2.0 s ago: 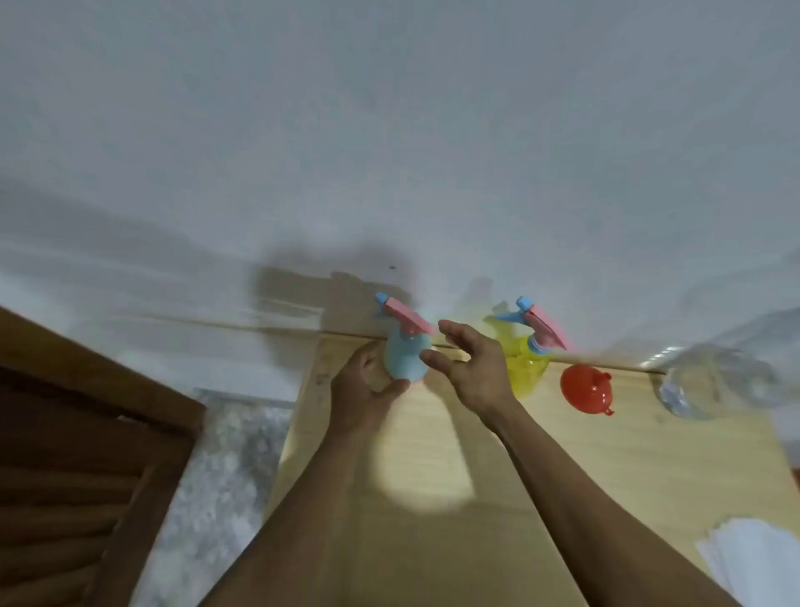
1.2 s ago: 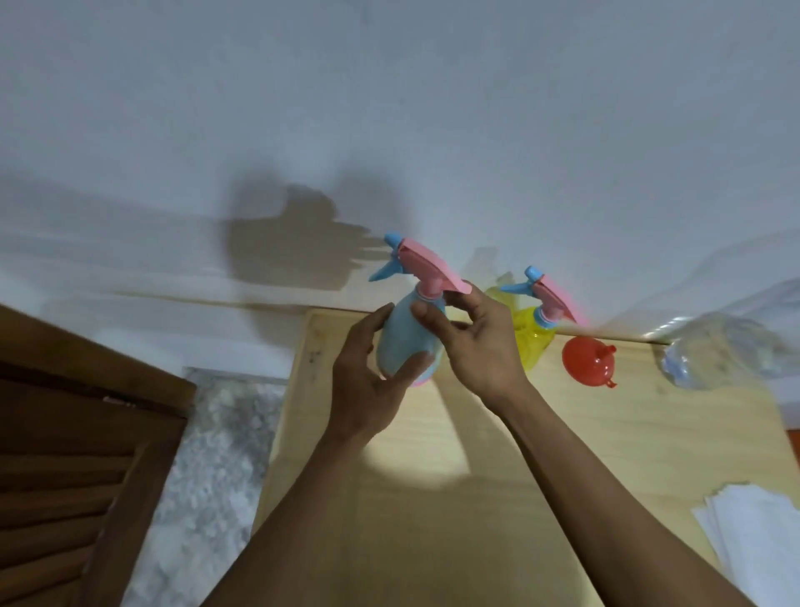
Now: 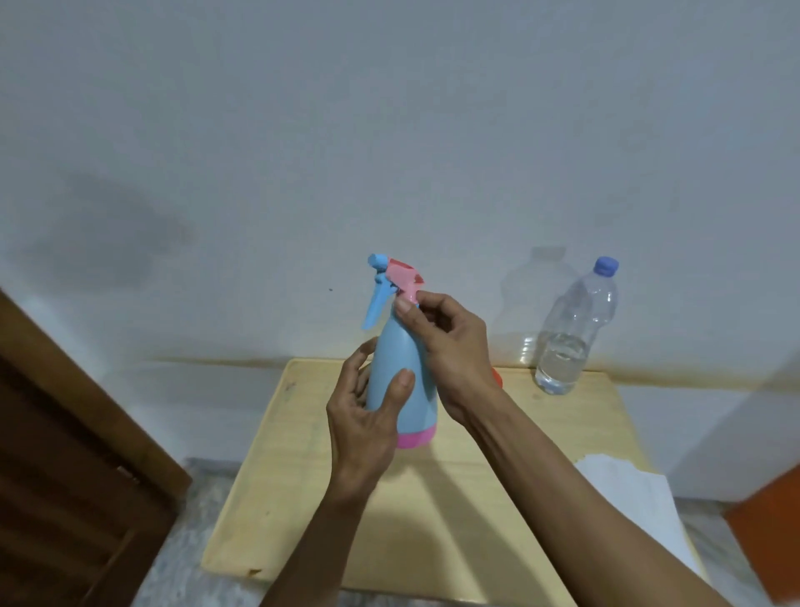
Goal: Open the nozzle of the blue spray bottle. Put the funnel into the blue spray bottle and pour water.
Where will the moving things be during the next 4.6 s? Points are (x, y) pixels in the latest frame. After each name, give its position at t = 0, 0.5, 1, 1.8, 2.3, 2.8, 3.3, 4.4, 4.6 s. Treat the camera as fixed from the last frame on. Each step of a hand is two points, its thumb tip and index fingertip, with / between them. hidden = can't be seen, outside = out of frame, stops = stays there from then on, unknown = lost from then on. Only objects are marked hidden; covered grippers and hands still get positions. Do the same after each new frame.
blue spray bottle body: (402, 378) (387, 373) (393, 366) (401, 386) (373, 434) (384, 448) (380, 454) stops
pink and blue spray nozzle: (399, 277) (404, 271) (403, 264) (428, 249) (464, 348) (439, 419) (424, 422) stops
red funnel: (498, 378) (498, 378) (498, 378) (498, 378) (498, 378) (498, 378) (498, 378) (478, 378) (477, 380)
left hand: (409, 372)/(382, 339) (389, 364)/(363, 337) (393, 359)/(370, 328) (413, 387)/(376, 350) (393, 438)/(362, 408) (396, 453)/(374, 422) (389, 460)/(366, 424) stops
right hand: (397, 302)/(405, 301) (401, 298)/(398, 303) (408, 293)/(403, 290) (427, 276)/(433, 273) (465, 365)/(463, 374) (443, 425)/(447, 437) (426, 424)/(436, 436) (459, 372)/(492, 368) (461, 373)/(492, 368)

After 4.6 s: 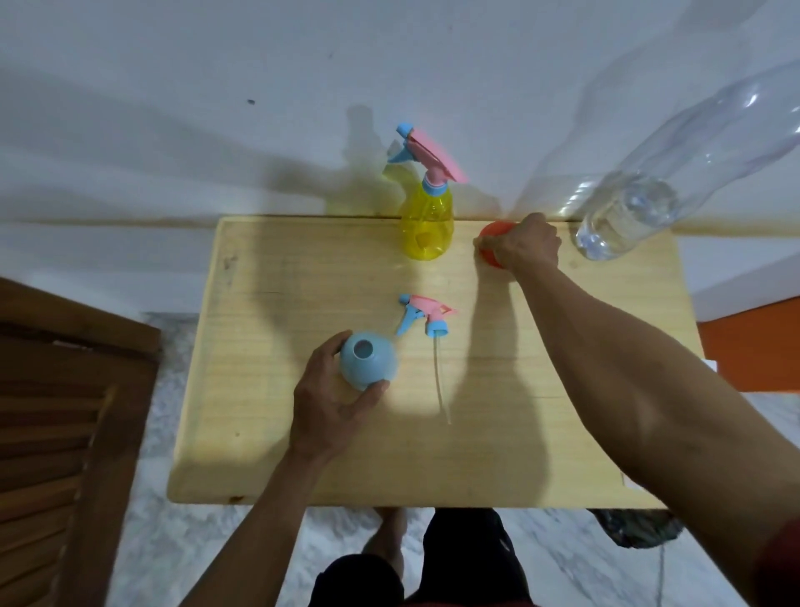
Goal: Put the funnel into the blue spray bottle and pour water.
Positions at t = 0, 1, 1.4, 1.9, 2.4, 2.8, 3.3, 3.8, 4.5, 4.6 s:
red funnel: (496, 243) (380, 309) (363, 328) (360, 340) stops
clear plastic water bottle: (694, 165) (694, 165) (694, 165) (694, 165) (694, 165) (694, 165) (695, 164) (674, 251) (606, 419) (586, 403)
left hand: (383, 384)/(346, 336) (386, 393)/(352, 340) (384, 391)/(351, 339) (386, 387)/(351, 339) (452, 422)/(422, 410) (651, 256)/(596, 216) (742, 145)/(699, 101) (753, 254)/(680, 173) (666, 456)/(620, 398) (662, 456)/(625, 407)
right hand: (479, 239)/(522, 229) (359, 346)/(414, 291) (348, 376)/(400, 315) (362, 396)/(408, 329) (572, 323)/(601, 304) outside outside outside (754, 440)/(746, 392) (746, 459)/(749, 389)

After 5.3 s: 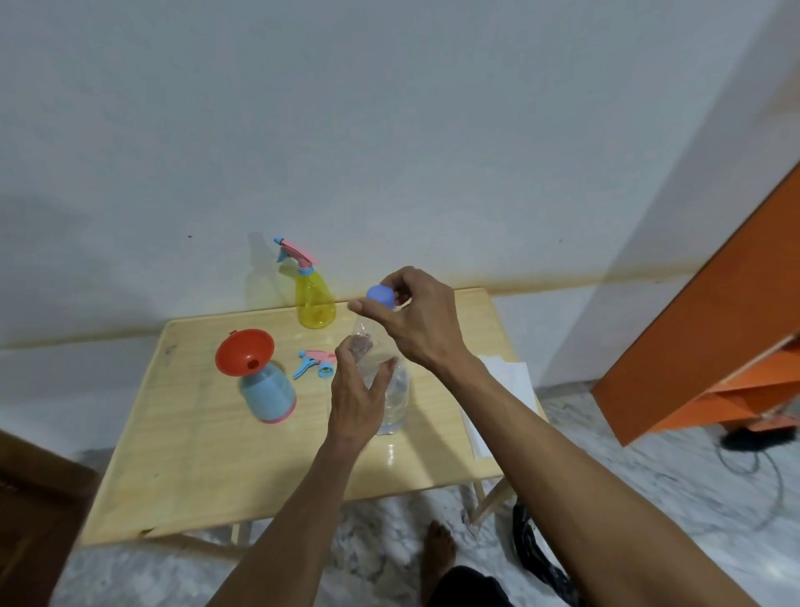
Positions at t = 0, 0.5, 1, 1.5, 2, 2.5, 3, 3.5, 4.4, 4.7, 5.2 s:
clear plastic water bottle: (381, 365) (383, 365) (383, 364) (383, 358) (381, 358) (385, 359) (387, 362) (361, 336) (351, 340) (352, 342) (357, 339)
blue bottle cap: (380, 297) (380, 297) (382, 298) (436, 286) (436, 400) stops
left hand: (393, 357)/(366, 339) (395, 359)/(367, 338) (396, 361)/(367, 339) (394, 363)/(366, 340) (393, 360)/(366, 340) (396, 361)/(365, 338) (325, 359)/(285, 339) (274, 357)/(208, 345) (268, 362)/(226, 336) (268, 360)/(226, 334) (265, 354)/(225, 332)
right hand: (353, 302)/(383, 296) (355, 304)/(379, 293) (356, 307)/(381, 290) (429, 293)/(435, 275) (432, 403)/(438, 403) (419, 402)/(425, 363) (341, 382)/(405, 320) (325, 346)/(364, 279) (333, 351)/(294, 297) (333, 354)/(293, 299) (339, 351)/(293, 299)

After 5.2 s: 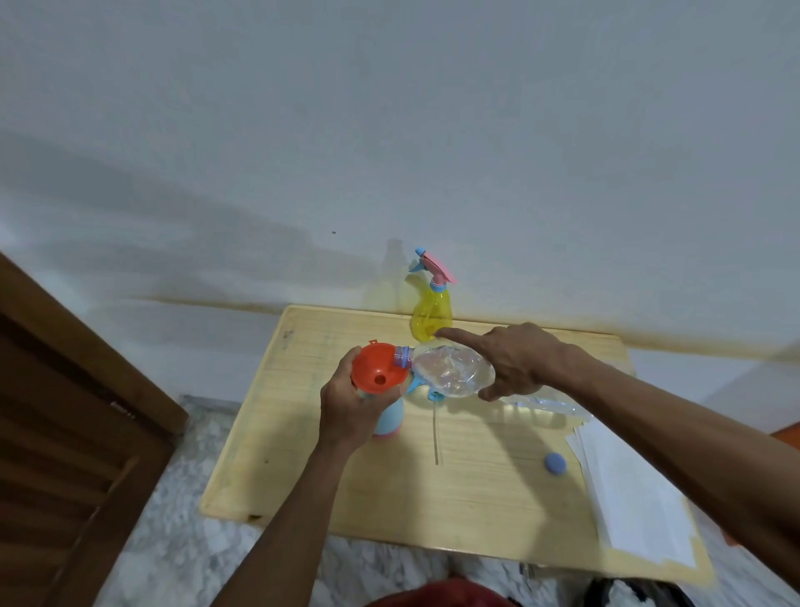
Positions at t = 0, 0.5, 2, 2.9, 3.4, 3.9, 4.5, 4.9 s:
red funnel: (379, 368) (379, 368) (379, 369) (379, 368) (380, 369) (383, 368) (381, 367) (430, 343)
clear plastic water bottle: (490, 377) (491, 375) (496, 370) (547, 373) (559, 389) (567, 391) stops
left hand: (414, 385)/(374, 350) (406, 387)/(375, 354) (408, 388)/(371, 350) (402, 392)/(368, 351) (407, 392)/(367, 350) (415, 391)/(365, 351) (407, 388)/(364, 352) (464, 367)/(406, 332)
right hand: (478, 391)/(439, 324) (478, 389)/(438, 323) (486, 386)/(445, 319) (514, 369)/(588, 317) (524, 384)/(599, 342) (529, 400)/(602, 354) stops

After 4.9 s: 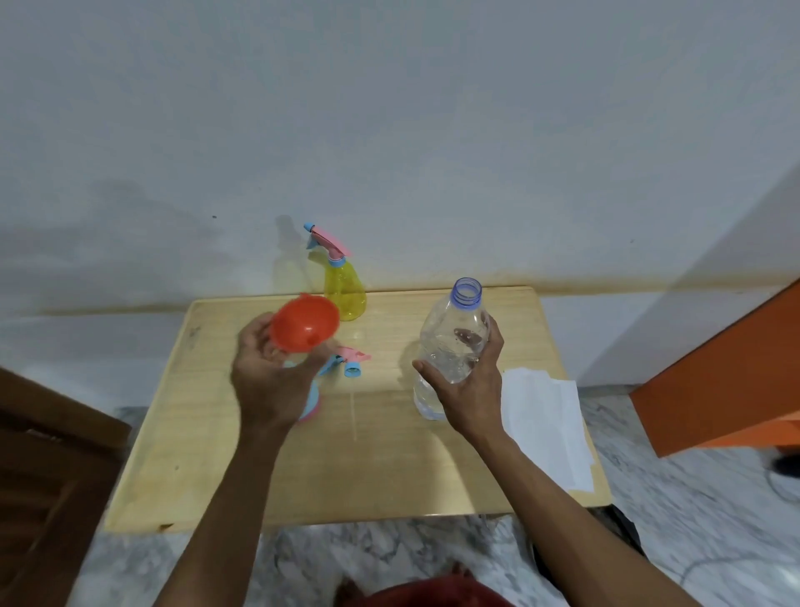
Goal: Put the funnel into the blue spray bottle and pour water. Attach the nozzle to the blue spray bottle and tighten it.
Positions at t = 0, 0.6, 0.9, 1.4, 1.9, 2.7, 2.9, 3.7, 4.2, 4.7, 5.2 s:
blue spray bottle body: (309, 399) (309, 399) (309, 399) (309, 399) (287, 392) (283, 386) (261, 367) (235, 357) (222, 356) (212, 338) (219, 339)
pink and blue spray nozzle: (350, 357) (350, 357) (350, 357) (350, 357) (342, 353) (339, 346) (334, 312) (239, 85) (212, 37) (215, 220) (220, 230)
red funnel: (304, 324) (386, 383) (388, 385) (382, 392) stops
left hand: (336, 345)/(279, 316) (406, 380)/(365, 373) (414, 388)/(372, 376) (294, 373)/(275, 363) (295, 404)/(253, 372) (297, 383)/(263, 360) (272, 370)/(235, 341) (225, 367)/(199, 317) (212, 364)/(185, 313) (198, 341)/(169, 292) (205, 346)/(175, 297)
right hand: (416, 366)/(481, 312) (415, 367)/(481, 312) (414, 368)/(482, 312) (401, 420)/(425, 425) (329, 345)/(352, 342) (325, 349)/(345, 348) (313, 318)/(338, 302) (183, 133)/(201, 89) (145, 96)/(157, 38) (165, 249)/(158, 207) (171, 256)/(160, 215)

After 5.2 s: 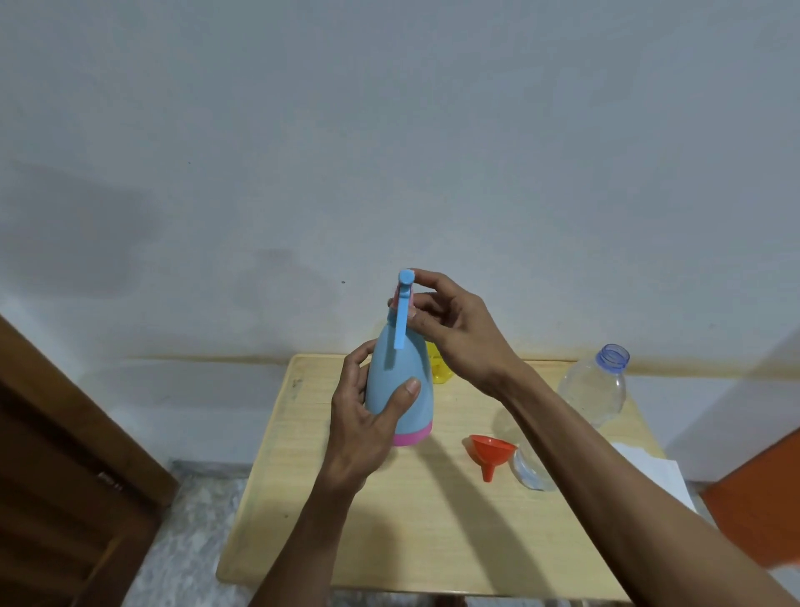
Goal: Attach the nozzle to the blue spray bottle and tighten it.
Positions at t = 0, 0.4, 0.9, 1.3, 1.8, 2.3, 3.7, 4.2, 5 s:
blue spray bottle body: (400, 382) (415, 371) (433, 365) (430, 363) (428, 360) (428, 353) (431, 350) (430, 354) (417, 354)
pink and blue spray nozzle: (405, 292) (417, 270) (438, 261) (429, 268) (432, 257) (438, 249) (421, 241) (431, 246) (431, 248)
left hand: (417, 383)/(382, 342) (433, 372)/(395, 332) (450, 365)/(412, 325) (447, 366)/(413, 325) (447, 361)/(408, 320) (443, 351)/(408, 310) (444, 344)/(409, 305) (442, 349)/(408, 309) (438, 355)/(399, 311)
right hand: (404, 308)/(400, 277) (413, 303)/(425, 295) (430, 294)/(425, 297) (430, 292)/(429, 300) (428, 288)/(424, 292) (437, 280)/(419, 289) (431, 273)/(416, 281) (428, 278)/(424, 274) (429, 240)/(416, 264)

